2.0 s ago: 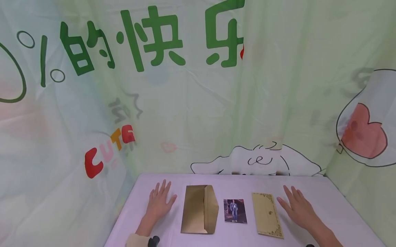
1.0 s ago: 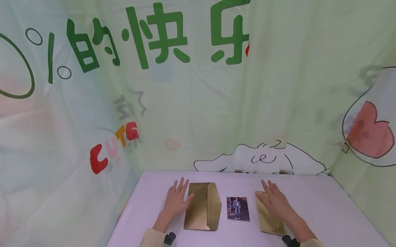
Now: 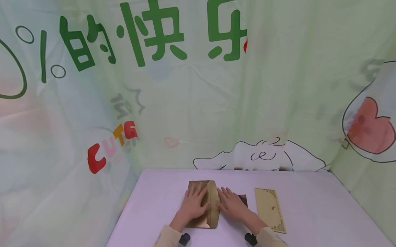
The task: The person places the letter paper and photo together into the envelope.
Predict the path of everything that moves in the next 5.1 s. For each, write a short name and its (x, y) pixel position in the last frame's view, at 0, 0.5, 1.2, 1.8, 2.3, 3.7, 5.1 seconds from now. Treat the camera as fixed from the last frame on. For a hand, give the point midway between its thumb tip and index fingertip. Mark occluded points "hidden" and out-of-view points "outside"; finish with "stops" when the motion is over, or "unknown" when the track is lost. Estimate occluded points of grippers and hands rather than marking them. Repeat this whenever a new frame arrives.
portrait photo: (239, 203) (239, 203) (239, 203) (239, 203) (239, 203) (237, 205) (224, 201)
left hand: (217, 194) (218, 197) (213, 203) stops
right hand: (227, 196) (220, 200) (221, 201) (221, 200) (226, 198) (252, 197) (240, 189)

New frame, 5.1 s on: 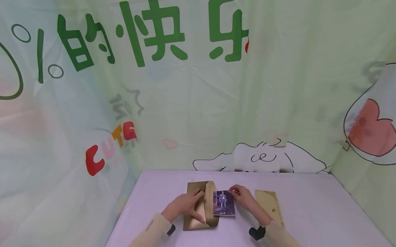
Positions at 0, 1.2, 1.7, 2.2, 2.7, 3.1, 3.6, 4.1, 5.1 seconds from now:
portrait photo: (224, 203) (207, 207) stops
right hand: (240, 191) (215, 194) (214, 194) (219, 193) (231, 196) (249, 199) (277, 199) (280, 198) (289, 197)

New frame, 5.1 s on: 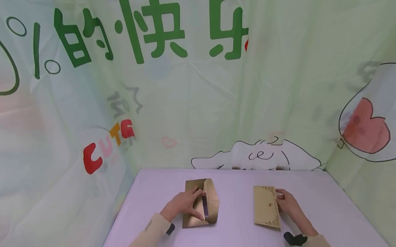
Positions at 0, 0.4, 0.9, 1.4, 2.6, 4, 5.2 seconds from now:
folded tan letter paper: (266, 207) (259, 202) (247, 199) (233, 197) (215, 198) (205, 203) (207, 205)
right hand: (286, 194) (278, 189) (264, 186) (249, 183) (231, 184) (213, 188) (216, 188)

